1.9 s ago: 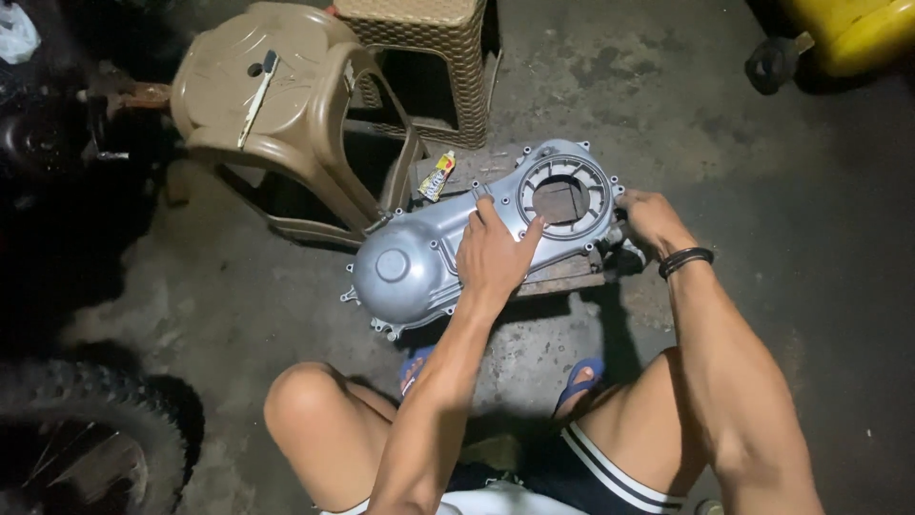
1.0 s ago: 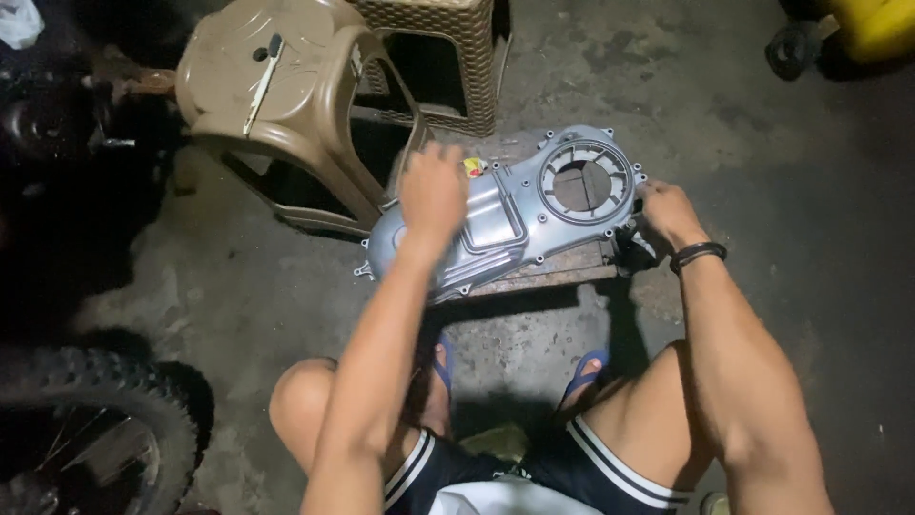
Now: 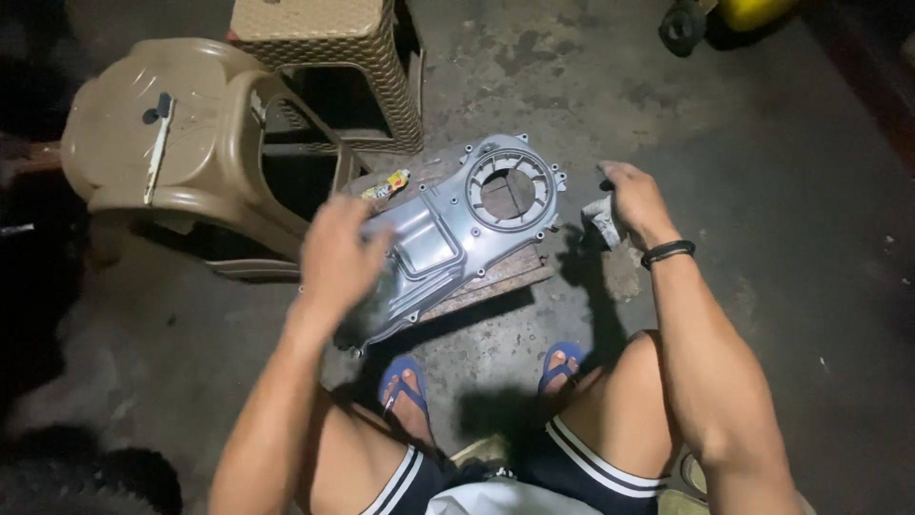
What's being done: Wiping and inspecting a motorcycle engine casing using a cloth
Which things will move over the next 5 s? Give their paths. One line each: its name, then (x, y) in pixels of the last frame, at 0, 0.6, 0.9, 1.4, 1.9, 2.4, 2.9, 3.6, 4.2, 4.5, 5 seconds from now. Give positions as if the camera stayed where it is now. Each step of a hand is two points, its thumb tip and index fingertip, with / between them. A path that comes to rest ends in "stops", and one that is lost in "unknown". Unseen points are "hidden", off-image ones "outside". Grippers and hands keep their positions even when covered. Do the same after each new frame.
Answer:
silver engine casing: (436, 233) (436, 233) (436, 233) (436, 233) (436, 233) (416, 249) (418, 243) (413, 242) (415, 240) (422, 243) (418, 247)
stained grey-white cloth: (602, 222) (576, 290) (564, 323) (578, 335) (636, 333) (492, 267) (476, 278) (480, 292) (473, 293) (478, 298) (482, 292)
left hand: (388, 231)/(379, 208) (535, 325)/(536, 312) (554, 336)/(521, 346) (547, 352)/(529, 356) (517, 375)/(509, 379) (442, 334)/(431, 308) (447, 301)/(430, 267) (421, 276)/(426, 266) (426, 276)/(427, 267) (429, 305)/(434, 275) (434, 312)/(429, 279)
right hand: (605, 168)/(602, 167) (596, 214)/(563, 205) (583, 296)/(575, 274) (607, 317)/(614, 298) (697, 310)/(699, 284) (479, 260)/(486, 255) (468, 277)/(477, 274) (480, 264)/(489, 263) (474, 269)/(475, 266) (472, 256)/(474, 254) (480, 263)/(484, 261)

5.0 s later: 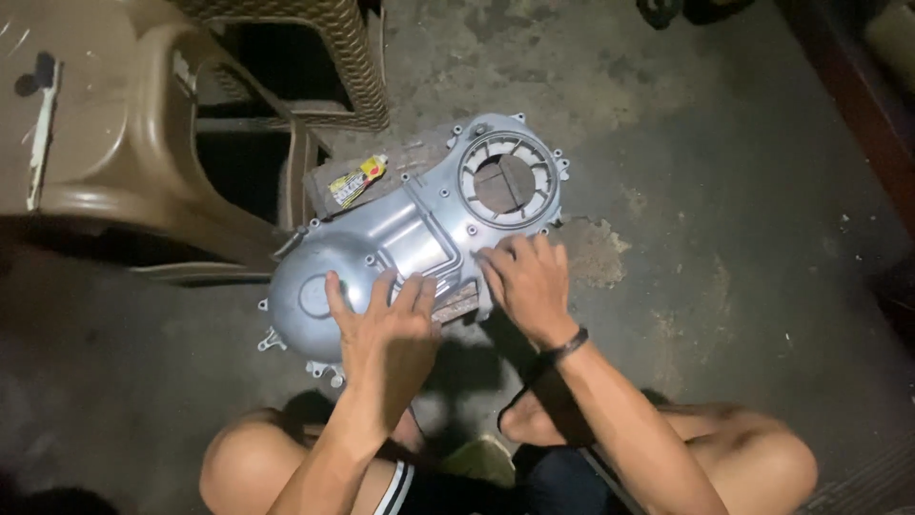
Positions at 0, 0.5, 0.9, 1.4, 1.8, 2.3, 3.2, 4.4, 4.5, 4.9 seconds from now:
stained grey-white cloth: (485, 293) (488, 296) (498, 294) (514, 289) (516, 290) (510, 283) (521, 255) (576, 255) (569, 263) (531, 282)
left hand: (432, 319)/(426, 281) (425, 280)/(437, 273) (439, 282)/(430, 268) (436, 279)/(433, 273) (440, 280)/(433, 275) (441, 285)/(432, 277) (424, 296)/(440, 274) (447, 299)/(448, 271) (459, 313)/(447, 276) (424, 276)/(431, 268)
right hand: (483, 260)/(486, 257) (490, 237)/(497, 238) (498, 232)/(505, 230) (495, 229)/(505, 225) (486, 232)/(499, 219) (500, 229)/(503, 223) (519, 269)/(513, 247) (505, 230)/(508, 232) (493, 227)/(495, 225) (538, 231)/(553, 224)

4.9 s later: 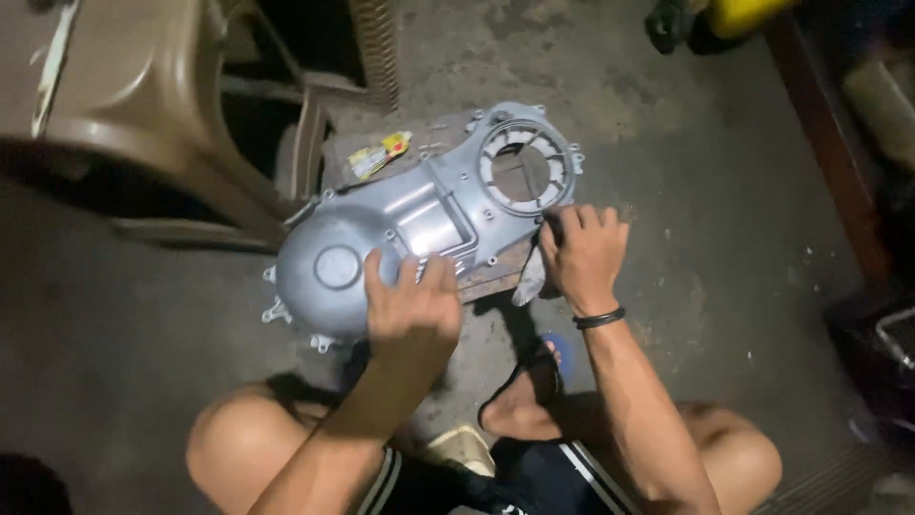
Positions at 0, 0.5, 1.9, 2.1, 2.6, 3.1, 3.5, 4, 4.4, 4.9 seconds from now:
stained grey-white cloth: (532, 276) (526, 280) (520, 273) (519, 277) (517, 263) (526, 271) (517, 267) (520, 269) (515, 276) (509, 284)
left hand: (440, 260)/(446, 253) (441, 259)/(447, 270) (456, 260)/(455, 271) (461, 261)/(448, 271) (445, 263)/(452, 267) (446, 245)/(449, 273) (443, 246)/(451, 273) (447, 250)/(452, 276) (448, 249)/(453, 275) (450, 242)/(456, 270)
right hand: (543, 226)/(558, 220) (528, 220)/(539, 221) (515, 223)/(520, 215) (505, 220)/(513, 216) (515, 245)/(528, 244) (530, 243)/(541, 250) (515, 254)/(526, 258) (524, 240)/(538, 246) (516, 237)/(525, 237) (508, 244)/(514, 246)

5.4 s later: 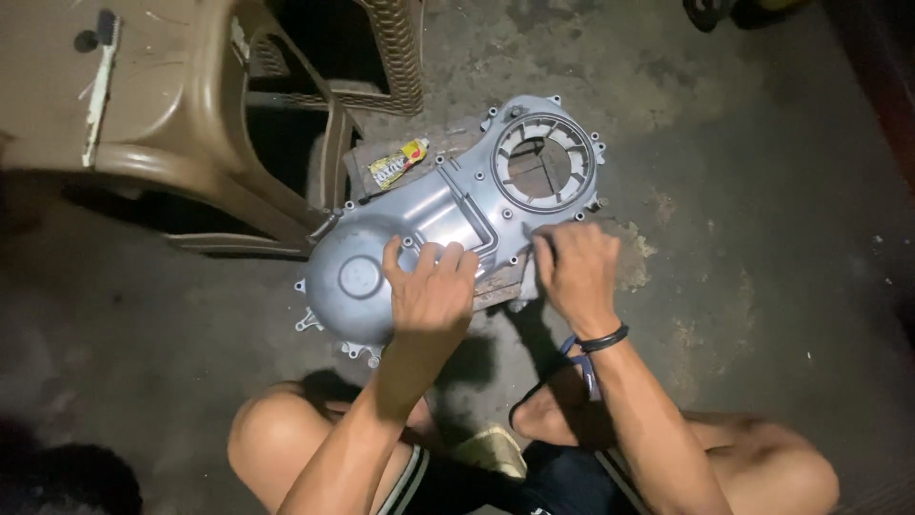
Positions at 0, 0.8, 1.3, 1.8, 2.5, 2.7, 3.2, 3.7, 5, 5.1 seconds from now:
stained grey-white cloth: (528, 278) (518, 264) (530, 284) (514, 269) (532, 284) (524, 278) (523, 291) (527, 285) (520, 284) (513, 289)
left hand: (467, 244)/(468, 270) (461, 266)/(468, 269) (459, 268)/(468, 270) (458, 272)/(464, 275) (438, 289)/(455, 251) (437, 288)/(455, 247) (445, 290)/(465, 246) (452, 296)/(467, 249) (464, 299)/(460, 256) (462, 301)/(462, 258)
right hand: (535, 238)/(541, 237) (516, 247)/(521, 247) (542, 219)/(554, 219) (509, 255)/(516, 250) (545, 225)/(556, 225) (518, 247)/(525, 243) (519, 243)/(523, 241) (524, 226)/(537, 222) (528, 214)/(534, 214) (514, 233)/(515, 230)

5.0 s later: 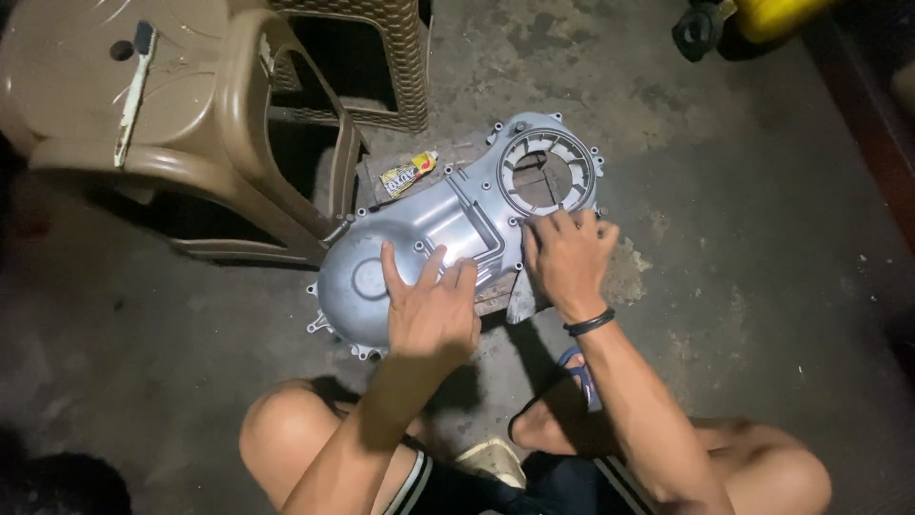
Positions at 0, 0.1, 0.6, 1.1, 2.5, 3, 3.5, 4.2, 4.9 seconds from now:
silver engine casing: (455, 232) (455, 233) (457, 234) (456, 236) (457, 235) (448, 236) (449, 241) (448, 249) (455, 242)
left hand: (470, 307)/(466, 266) (468, 310)/(468, 269) (471, 314)/(472, 266) (469, 315)/(470, 270) (476, 325)/(486, 274) (483, 304)/(490, 274) (486, 300)/(492, 279) (489, 311)/(487, 295) (509, 380)/(510, 356)
right hand: (530, 229)/(535, 229) (516, 246)/(518, 243) (524, 240)/(524, 233) (524, 235)/(524, 230) (528, 237)/(526, 228) (527, 230)/(532, 223) (516, 259)/(520, 246) (533, 243)/(542, 238) (530, 255)/(533, 242)

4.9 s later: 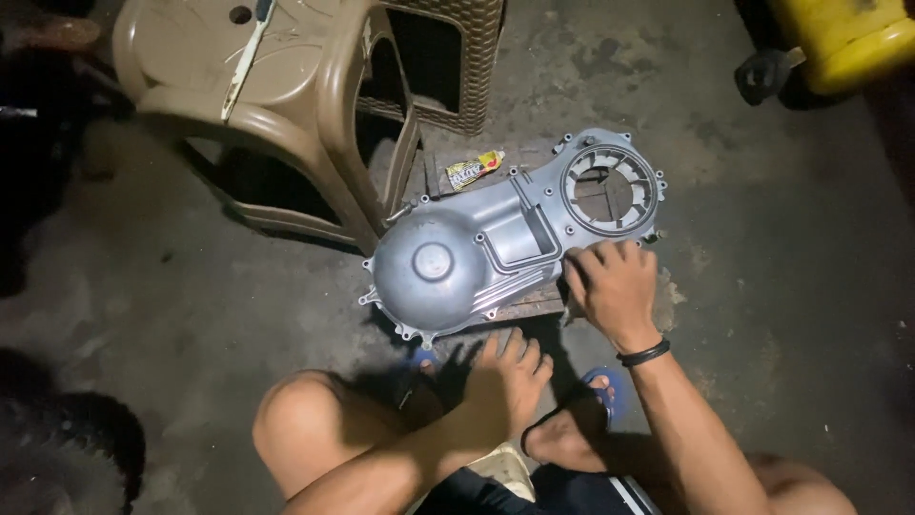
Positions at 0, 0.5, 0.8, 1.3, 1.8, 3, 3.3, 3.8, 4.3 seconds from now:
stained grey-white cloth: (569, 300) (580, 305) (607, 297) (631, 297) (620, 287) (562, 348) (565, 323) (592, 316) (588, 329)
left hand: (540, 377)/(543, 354) (547, 381)/(552, 360) (601, 348)/(578, 277) (620, 323)/(592, 333) (606, 364)/(578, 353) (565, 378)/(531, 380) (582, 362)/(547, 339) (585, 345)/(572, 348) (606, 366)/(567, 354)
right hand: (577, 258)/(581, 246) (589, 257)/(595, 248) (640, 265)/(635, 256) (669, 259)/(666, 251) (650, 214)/(658, 202) (577, 332)/(573, 317) (601, 326)/(587, 296) (605, 320)/(598, 314) (611, 305)/(599, 303)

